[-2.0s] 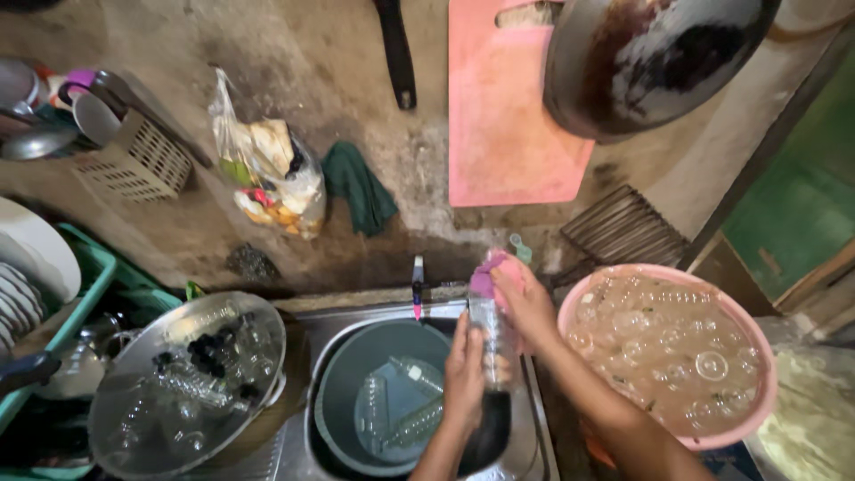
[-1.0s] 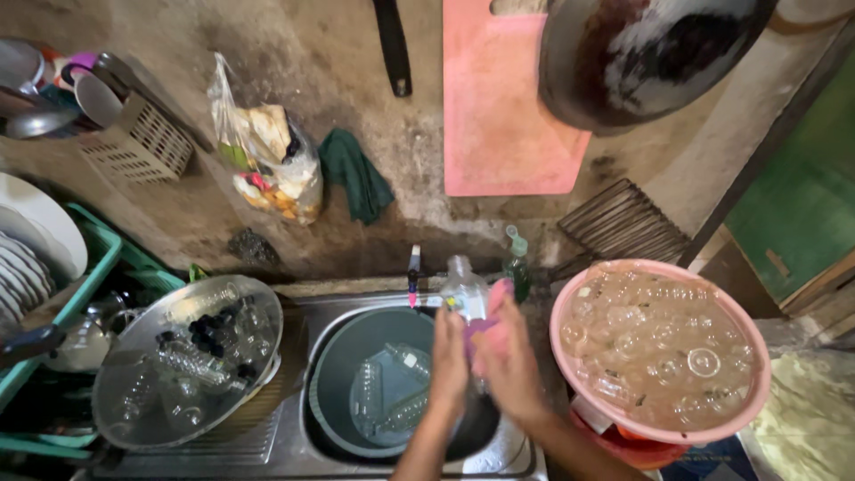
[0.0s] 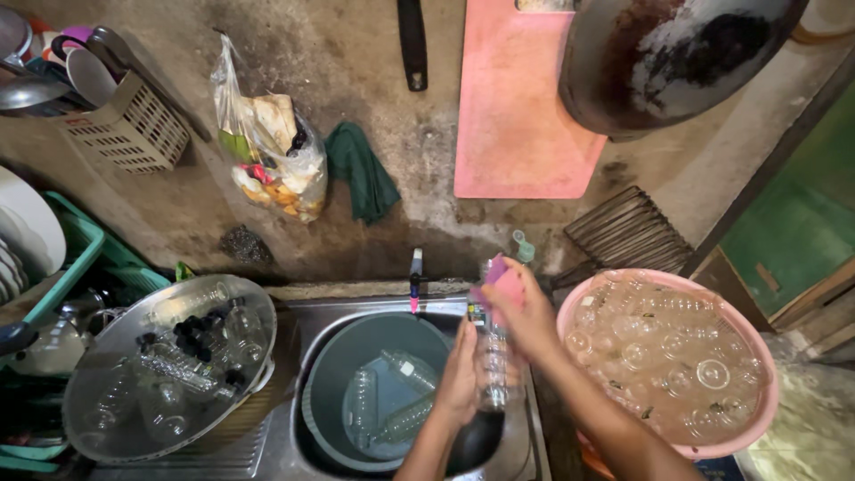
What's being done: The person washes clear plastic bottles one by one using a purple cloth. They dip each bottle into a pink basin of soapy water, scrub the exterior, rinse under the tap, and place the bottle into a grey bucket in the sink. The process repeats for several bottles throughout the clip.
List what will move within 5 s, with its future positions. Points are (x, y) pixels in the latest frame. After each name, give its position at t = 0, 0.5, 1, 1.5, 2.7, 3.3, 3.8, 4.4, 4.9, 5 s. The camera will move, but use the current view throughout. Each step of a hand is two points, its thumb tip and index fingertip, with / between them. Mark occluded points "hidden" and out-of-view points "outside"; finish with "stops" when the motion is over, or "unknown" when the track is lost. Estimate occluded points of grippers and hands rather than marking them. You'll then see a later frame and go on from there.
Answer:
purple and pink cloth: (501, 281) (516, 300) (520, 309) (511, 298) (514, 318) (461, 351) (445, 356) (442, 374) (483, 399) (485, 402)
clear plastic bottle: (494, 350) (494, 359) (498, 369) (493, 362) (489, 364) (443, 321) (434, 336) (423, 346) (419, 412) (417, 414)
left hand: (466, 329)/(484, 320) (496, 351)/(486, 320) (480, 350)/(512, 352) (485, 334)/(485, 316) (506, 364)/(485, 325) (436, 311)/(460, 311) (424, 315)/(448, 319) (405, 316)/(423, 320) (420, 392)/(413, 401) (418, 400)/(410, 409)
right hand: (487, 291)/(501, 262) (503, 291)/(501, 286) (513, 292)/(503, 291) (507, 290)/(502, 283) (513, 291)/(508, 289) (447, 356)/(461, 313) (447, 380)/(436, 352) (448, 397)/(436, 373) (478, 373)/(468, 380) (481, 380)/(471, 382)

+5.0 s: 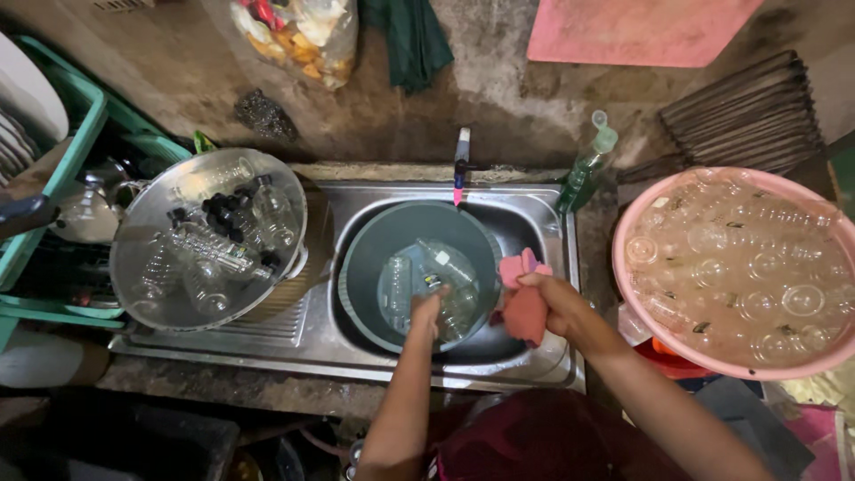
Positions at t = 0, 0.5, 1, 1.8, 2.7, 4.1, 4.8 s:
purple and pink cloth: (522, 297) (516, 292) (565, 269) (553, 292) (558, 296) (575, 334) (560, 310)
clear plastic bottle: (448, 298) (430, 294) hidden hidden hidden hidden hidden
left hand: (448, 285)/(439, 292) (475, 264)/(477, 270) (560, 304)/(558, 281) (536, 263)/(566, 269) (577, 311)/(575, 310) (590, 318)/(588, 318) (566, 298)/(538, 293)
right hand: (522, 276)/(510, 276) (534, 267)/(508, 268) (576, 258)/(576, 240) (565, 281)/(564, 251) (545, 288)/(565, 288) (554, 290)/(584, 285) (533, 286)/(541, 288)

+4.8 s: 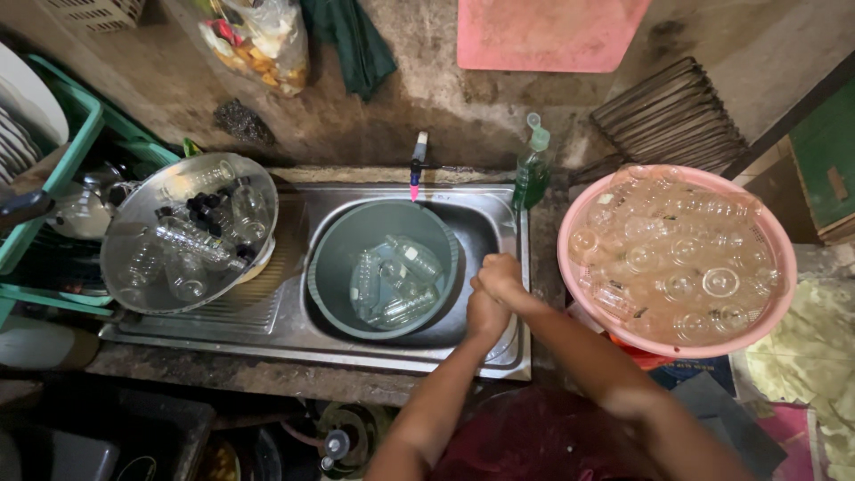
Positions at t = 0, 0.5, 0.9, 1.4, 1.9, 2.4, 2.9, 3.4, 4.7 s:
purple and pink cloth: (499, 299) (495, 287) (518, 278) (553, 272) (627, 264) (650, 273) (598, 280) (637, 303) (596, 275)
left hand: (509, 288)/(486, 284) (509, 301)/(492, 282) (510, 278)/(508, 254) (545, 238)/(553, 239) (585, 304)/(597, 293) (606, 296)/(605, 289) (605, 252)/(610, 251) (629, 277)/(642, 284) (580, 287)/(586, 292)
right hand: (480, 278)/(488, 279) (475, 279)/(485, 268) (537, 263)/(536, 247) (593, 276)/(592, 253) (665, 250)/(673, 234) (703, 253)/(672, 241) (650, 272)/(661, 248) (637, 275)/(627, 272) (606, 279)/(598, 250)

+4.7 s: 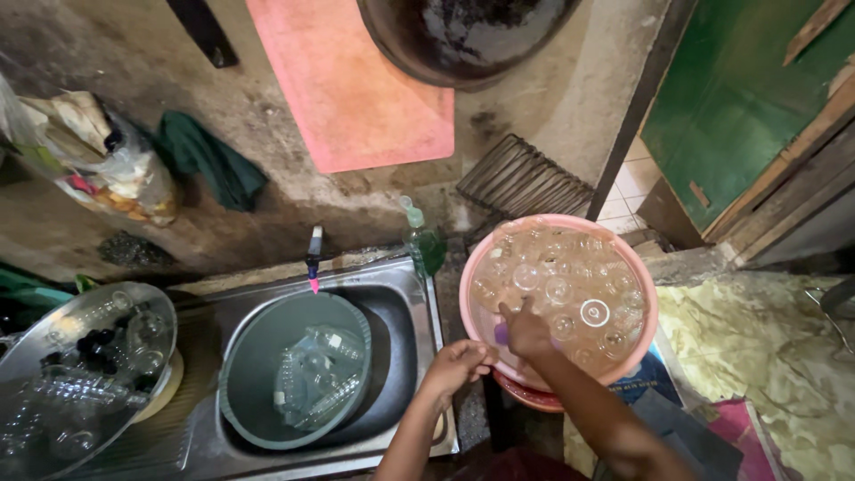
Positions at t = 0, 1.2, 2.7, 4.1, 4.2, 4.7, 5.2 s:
purple and pink cloth: (505, 330) (443, 342) (356, 325) (290, 330) (307, 319) (281, 344) (326, 315)
clear plastic bottle: hidden (435, 295) (341, 372) (322, 358) (317, 345) (325, 373) (313, 374)
left hand: (482, 348)/(489, 352) (416, 315)/(444, 299) (363, 406)/(334, 343) (274, 325)/(308, 307) (271, 328)/(304, 308) (278, 342)/(318, 330) (317, 367)/(311, 325)
right hand: (514, 332)/(503, 306) (430, 367)/(426, 315) (331, 314)/(339, 287) (267, 309)/(276, 273) (288, 283)/(291, 265) (254, 345)/(274, 286) (304, 294)/(313, 281)

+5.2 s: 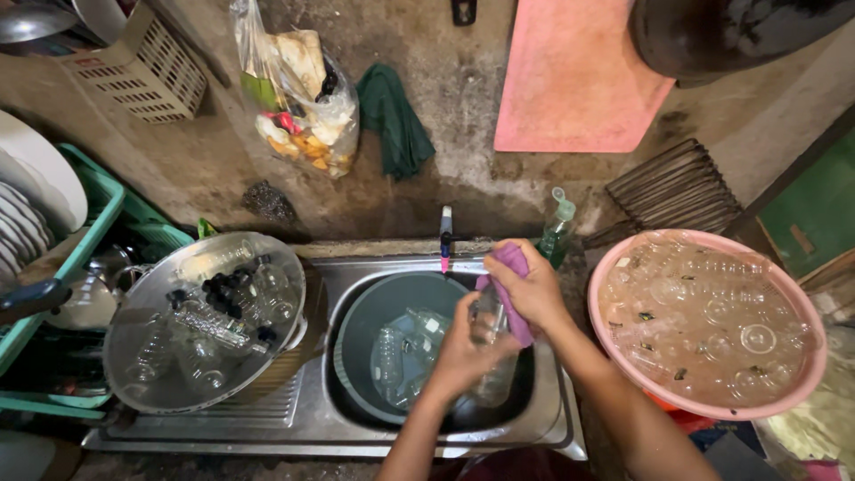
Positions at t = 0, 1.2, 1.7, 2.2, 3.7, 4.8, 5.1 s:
purple and pink cloth: (509, 287) (461, 322) (444, 321) (442, 334) (501, 360) (673, 367) (760, 389)
clear plastic bottle: (493, 345) (440, 306) (430, 307) (427, 313) (397, 364) hidden hidden
left hand: (510, 338)/(483, 295) (423, 281)/(450, 285) (412, 289)/(445, 288) (401, 286)/(423, 289) (397, 366)/(383, 368) (645, 354)/(647, 351) (719, 377)/(730, 345)
right hand: (490, 263)/(496, 251) (445, 339)/(464, 292) (462, 353)/(441, 312) (450, 362)/(434, 335) (504, 327)/(484, 324) (688, 349)/(674, 340) (775, 379)/(765, 362)

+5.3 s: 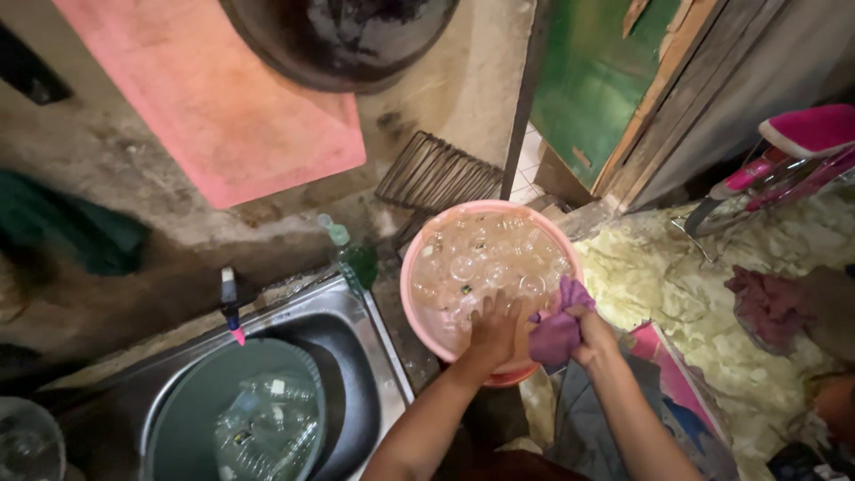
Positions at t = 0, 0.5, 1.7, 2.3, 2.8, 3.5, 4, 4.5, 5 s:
purple and pink cloth: (558, 326) (553, 318) (288, 368) (325, 331) (315, 357) (321, 339) (271, 400) (314, 418) (313, 351)
clear plastic bottle: hidden hidden (278, 343) (325, 392) (317, 402) (321, 393) (275, 377) (280, 380) (324, 415)
left hand: (506, 333)/(519, 300) (483, 324)/(473, 290) (265, 369)/(270, 343) (279, 391)/(352, 385) (346, 415)/(301, 356) (326, 377)/(302, 343) (243, 380)/(252, 344) (239, 384)/(255, 350) (274, 383)/(334, 372)
right hand: (567, 310)/(560, 300) (561, 298)/(553, 292) (280, 376)/(297, 320) (303, 307)/(288, 297) (283, 332)/(281, 312) (304, 300)/(293, 291) (267, 437)/(243, 386) (292, 394)/(300, 352) (278, 329)/(268, 304)

